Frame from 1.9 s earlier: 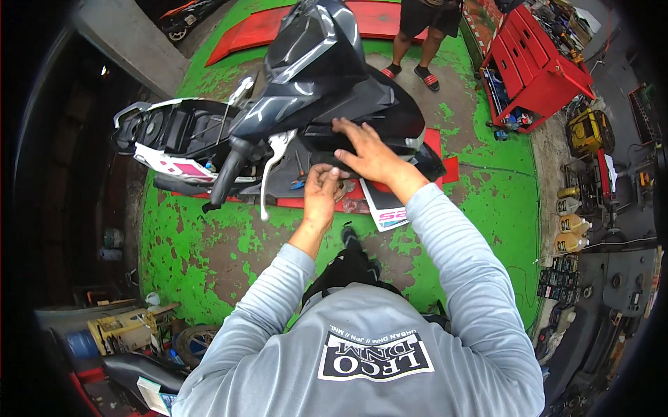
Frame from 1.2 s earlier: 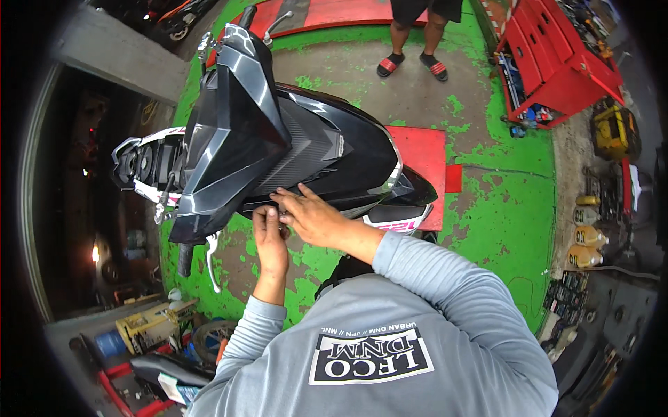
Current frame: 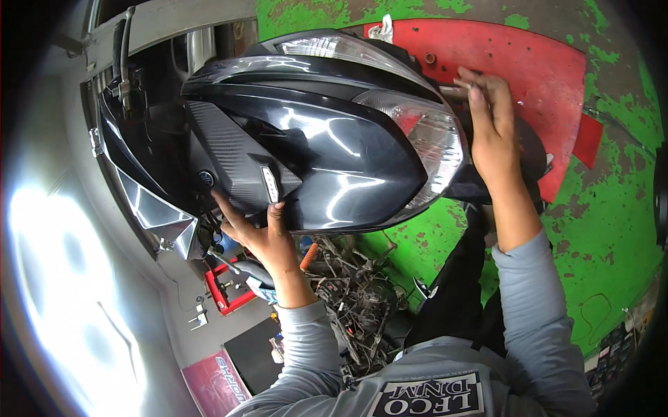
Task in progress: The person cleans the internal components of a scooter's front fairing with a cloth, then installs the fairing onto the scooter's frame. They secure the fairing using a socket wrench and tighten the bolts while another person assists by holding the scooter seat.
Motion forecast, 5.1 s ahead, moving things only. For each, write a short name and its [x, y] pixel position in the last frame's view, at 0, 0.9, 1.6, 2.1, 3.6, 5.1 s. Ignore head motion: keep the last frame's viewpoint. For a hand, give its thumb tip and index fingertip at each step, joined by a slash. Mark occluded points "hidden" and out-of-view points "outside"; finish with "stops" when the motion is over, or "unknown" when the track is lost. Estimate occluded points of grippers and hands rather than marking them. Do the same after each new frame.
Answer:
small silver bolt: hidden [329, 120] [252, 126] [257, 126] [264, 120] hidden
left hand: [279, 196]/[216, 195] [286, 195]/[237, 167] [294, 198]/[250, 164] [294, 197]/[252, 164] [301, 199]/[260, 160] [287, 200]/[240, 162]
right hand: [473, 88]/[468, 77] [345, 131]/[350, 116] [266, 133]/[270, 131] [269, 132]/[268, 127] [280, 124]/[260, 116] unknown

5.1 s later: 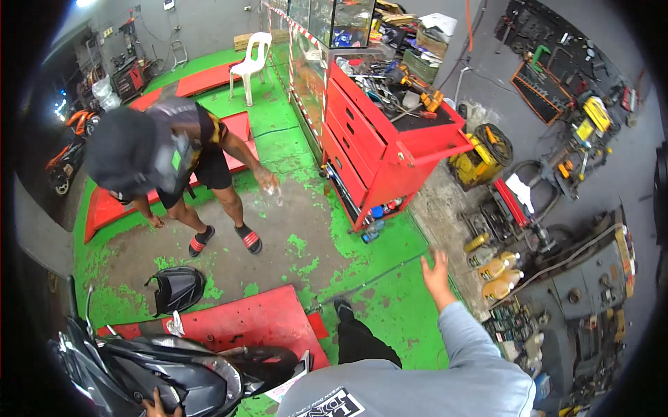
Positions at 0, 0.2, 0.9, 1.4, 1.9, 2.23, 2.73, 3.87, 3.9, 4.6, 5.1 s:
L-shaped silver socket wrench: hidden hidden hidden hidden hidden hidden [382, 90] [325, 183] [320, 210] [177, 369] [175, 373]
crumpled white cloth: [273, 193] [273, 193] [273, 193] [374, 92] [400, 89] [406, 95] [413, 103] [413, 103] [413, 103] hidden hidden
left hand: [182, 409]/[155, 389] [178, 413]/[150, 390] [182, 415]/[153, 401] [185, 416]/[156, 406] [187, 416]/[158, 407] [180, 415]/[153, 405] outside/[164, 414] [180, 407]/[153, 388] [177, 406]/[151, 385] [180, 404]/[154, 383] [186, 403]/[154, 386]
right hand: [425, 260]/[433, 248] [410, 161]/[414, 147] [397, 102]/[399, 104] [385, 92]/[394, 97] [408, 79]/[419, 76] [388, 105]/[390, 99] [386, 91]/[390, 87] [332, 186]/[339, 190] [329, 215]/[337, 217] [194, 370]/[192, 364] [194, 376]/[185, 369]

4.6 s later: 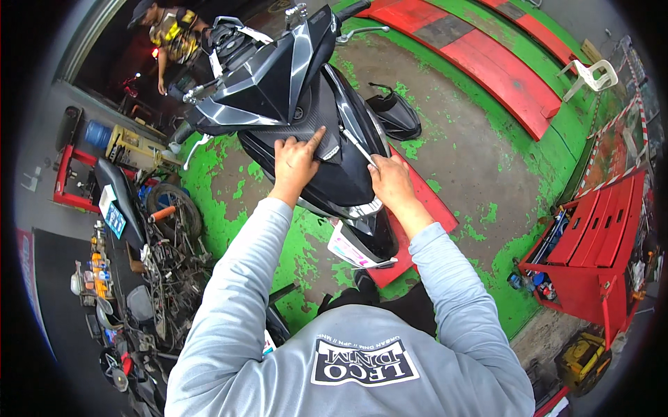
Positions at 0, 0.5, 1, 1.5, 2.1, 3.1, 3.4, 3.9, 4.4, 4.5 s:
L-shaped silver socket wrench: [359, 148] [349, 146] [345, 146] [353, 148] [357, 144] [362, 145] [363, 141] [364, 141] [378, 167] [362, 204]
left hand: [311, 160]/[324, 127] [319, 167]/[320, 128] [331, 154]/[339, 167] [335, 151]/[343, 165] [341, 152]/[350, 165] [348, 151]/[355, 166] [349, 151]/[357, 167] [350, 151]/[357, 164] [322, 219]/[325, 204] [311, 214]/[306, 200]
right hand: [372, 166]/[374, 162] [360, 168]/[361, 156] [356, 161]/[356, 164] [365, 154]/[358, 164] [368, 151]/[368, 160] [365, 158]/[377, 153] [367, 147]/[371, 157] [368, 150]/[374, 156] [386, 181]/[386, 182] [373, 208]/[374, 203]

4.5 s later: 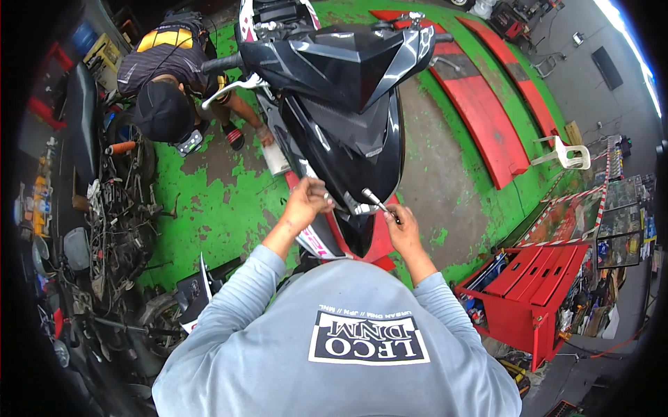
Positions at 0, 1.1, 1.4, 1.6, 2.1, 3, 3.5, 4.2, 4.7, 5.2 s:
L-shaped silver socket wrench: [379, 204] [358, 176] [357, 168] [357, 167] [357, 173] [363, 171] [363, 166] [362, 172] [356, 170] [356, 172]
left hand: [330, 201]/[327, 185] [352, 159]/[345, 154] [354, 160]/[344, 147] [354, 161]/[342, 144] [359, 171]/[359, 180] [370, 172]/[364, 176] [366, 175]/[357, 160] [363, 175]/[343, 143] [361, 176]/[338, 143] [365, 171]/[338, 146]
right hand: [389, 211]/[389, 207] [362, 192]/[361, 186] [362, 182]/[360, 176] [361, 180]/[359, 174] [361, 179]/[355, 182] [360, 194]/[374, 185] [378, 184]/[367, 194] [382, 188]/[379, 184] [367, 189]/[358, 212] [366, 194]/[373, 199]

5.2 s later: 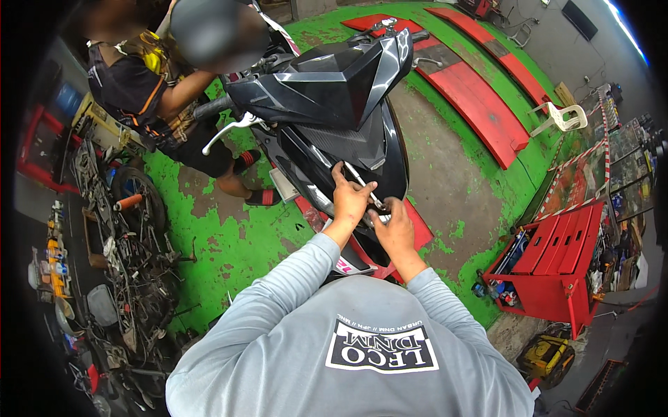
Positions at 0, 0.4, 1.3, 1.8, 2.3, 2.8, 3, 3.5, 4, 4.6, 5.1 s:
right hand: [379, 206]/[386, 209] [382, 195]/[381, 216] [384, 202]/[388, 205] [399, 196]/[387, 207] [395, 194]/[378, 208] [391, 192]/[381, 215] [377, 208]/[393, 195] [393, 194]/[377, 215] [376, 200]/[374, 213] [378, 203]/[389, 195] [386, 203]/[391, 201]

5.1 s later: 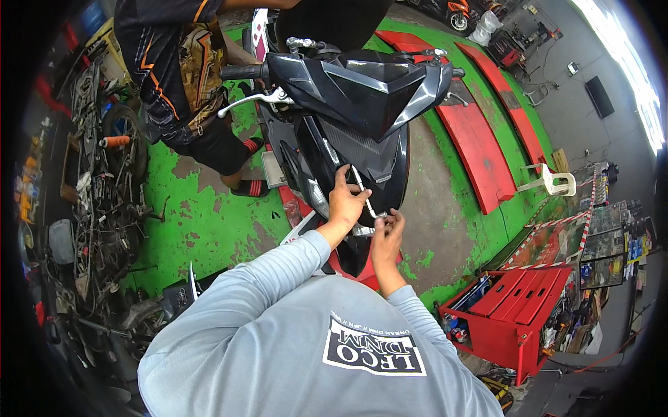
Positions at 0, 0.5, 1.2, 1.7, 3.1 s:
L-shaped silver socket wrench: [364, 194] [360, 193] [362, 193] [360, 193] [388, 184]
left hand: [367, 192]/[348, 168] [362, 194]/[355, 186] [366, 194]/[357, 187] [364, 196]/[344, 168] [385, 182]/[385, 185]
right hand: [379, 216]/[383, 216] [373, 208]/[356, 226] [376, 205]/[364, 223] [370, 214]/[368, 221] [393, 204]/[394, 194]

